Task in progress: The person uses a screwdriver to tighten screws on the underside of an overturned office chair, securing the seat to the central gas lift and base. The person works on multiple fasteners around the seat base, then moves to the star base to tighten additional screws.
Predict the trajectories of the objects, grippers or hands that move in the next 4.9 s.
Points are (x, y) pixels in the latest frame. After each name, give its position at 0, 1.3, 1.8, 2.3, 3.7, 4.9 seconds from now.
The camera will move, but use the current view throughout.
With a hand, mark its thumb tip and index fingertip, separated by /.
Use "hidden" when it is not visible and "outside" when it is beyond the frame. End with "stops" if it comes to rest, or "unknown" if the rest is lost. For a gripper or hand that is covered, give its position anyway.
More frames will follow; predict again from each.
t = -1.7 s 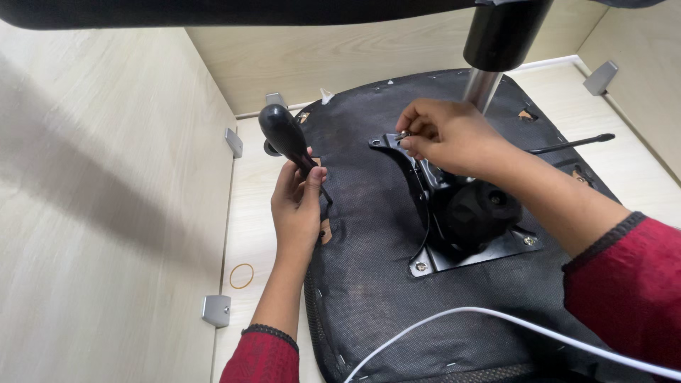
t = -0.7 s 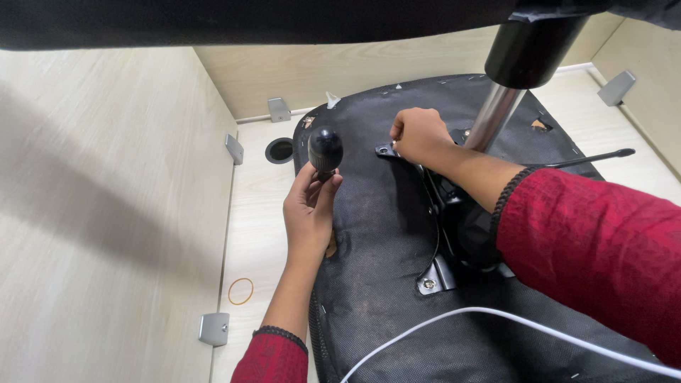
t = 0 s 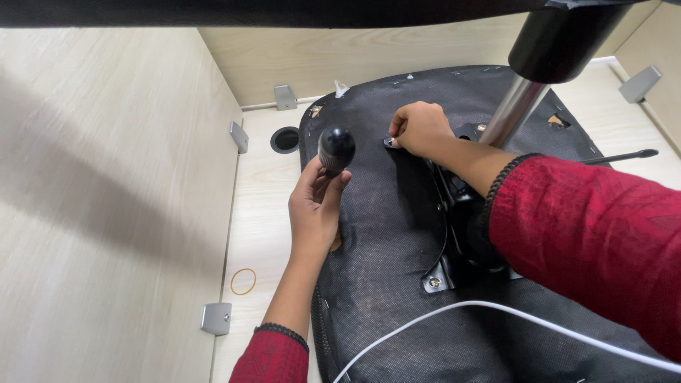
black-handled screwdriver: (335, 155) (336, 160) (335, 162) (336, 163) (332, 120) (439, 96)
left hand: (350, 173)/(342, 157) (351, 177)/(343, 161) (350, 178)/(341, 162) (350, 180)/(340, 162) (351, 147)/(333, 126) (388, 142)/(388, 133)
right hand: (394, 144)/(394, 134) (393, 138)/(393, 133) (397, 136)/(396, 132) (397, 140)/(395, 135) (400, 126)/(395, 121) (427, 55)/(444, 32)

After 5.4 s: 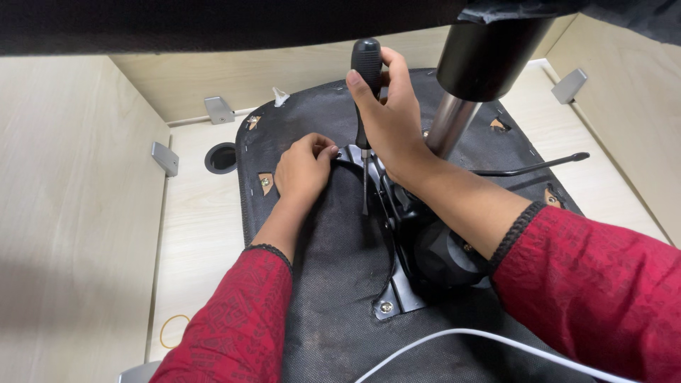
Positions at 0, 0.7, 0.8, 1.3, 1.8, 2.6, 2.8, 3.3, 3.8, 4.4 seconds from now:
black-handled screwdriver: (366, 115) (363, 113) (364, 115) (365, 114) (368, 104) (356, 88) (354, 95) (353, 94) (353, 94) (347, 96)
left hand: (332, 148)/(329, 149) (330, 144)/(329, 140) (331, 148)/(331, 143) (334, 146)/(328, 139) (325, 170)/(319, 145) (336, 187)/(329, 151) stops
right hand: (348, 76)/(365, 53) (347, 74)/(361, 53) (348, 76)/(364, 56) (349, 72)/(365, 52) (367, 56)/(380, 40) (353, 62)/(378, 35) (351, 66)/(372, 42) (348, 68)/(369, 36) (350, 70)/(375, 30) (340, 78)/(363, 34)

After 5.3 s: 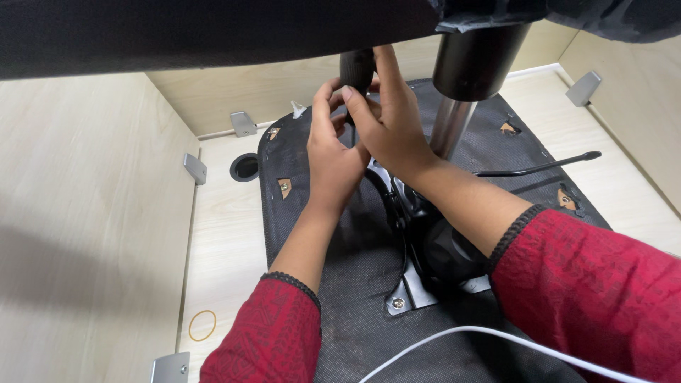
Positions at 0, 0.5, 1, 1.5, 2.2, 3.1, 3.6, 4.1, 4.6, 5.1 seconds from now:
black-handled screwdriver: (355, 90) (347, 89) (344, 87) (350, 88) (344, 95) (335, 96) (338, 95) stops
left hand: (379, 123)/(338, 80) (352, 106)/(340, 84) (351, 104)/(335, 82) (350, 102)/(347, 90) (349, 113)/(342, 101) (344, 114)/(337, 101) (344, 114)/(342, 105) (339, 111)/(333, 105) (349, 122)/(333, 100) (342, 116)/(340, 97)
right hand: (348, 91)/(372, 27) (331, 100)/(349, 50) (333, 103)/(349, 56) (343, 103)/(352, 57) (333, 111)/(341, 74) (326, 115)/(332, 85) (332, 114)/(332, 83) (330, 119)/(336, 85) (330, 104)/(348, 76) (336, 114)/(340, 91)

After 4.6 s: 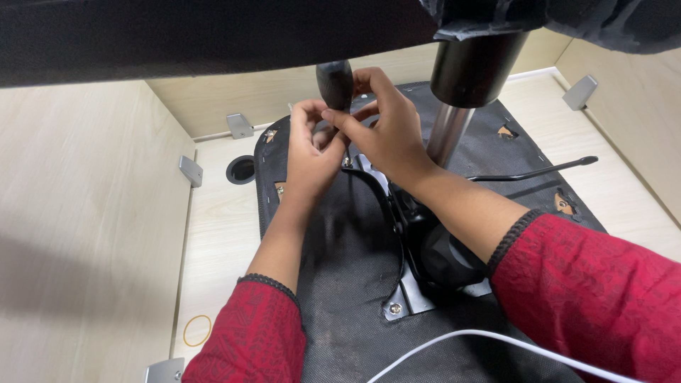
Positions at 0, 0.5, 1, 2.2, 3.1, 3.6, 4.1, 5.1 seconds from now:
left hand: (344, 129)/(328, 107) (337, 123)/(335, 104) (338, 127)/(335, 116) (340, 120)/(332, 111) (338, 121)/(334, 111) (332, 118)/(325, 111) (336, 116)/(326, 111) (339, 119)/(327, 98)
right hand: (324, 112)/(342, 84) (330, 122)/(335, 99) (320, 125)/(340, 94) (320, 123)/(334, 90) (327, 129)/(333, 90) (329, 126)/(337, 81) (324, 122)/(337, 85) (324, 119)/(336, 92)

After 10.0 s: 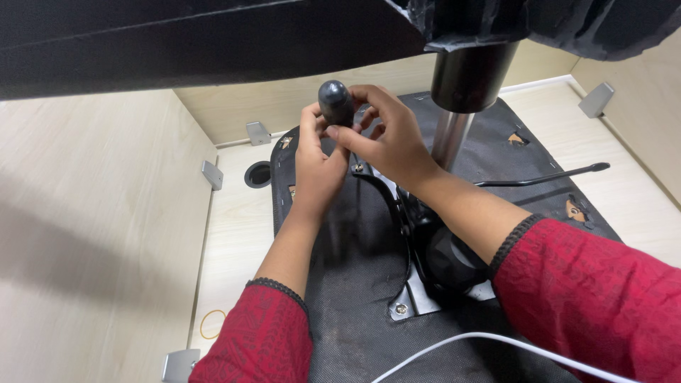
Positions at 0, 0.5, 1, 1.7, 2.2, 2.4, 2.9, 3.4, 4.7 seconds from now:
black-handled screwdriver: (339, 115) (340, 116) (344, 113) (354, 112) (345, 109) (346, 108) (348, 106) (345, 110) (352, 117)
left hand: (357, 130)/(338, 108) (343, 136)/(334, 107) (343, 127)/(338, 98) (355, 136)/(347, 105) (345, 128)/(331, 108) (356, 134)/(331, 110) (354, 132)/(330, 107) (350, 131)/(342, 102) (356, 136)/(343, 112)
right hand: (331, 135)/(338, 103) (329, 135)/(340, 107) (341, 122)/(340, 101) (334, 124)/(349, 101) (341, 124)/(346, 88) (337, 123)/(351, 92) (335, 123)/(344, 97) (330, 130)/(345, 93) (336, 134)/(341, 113)

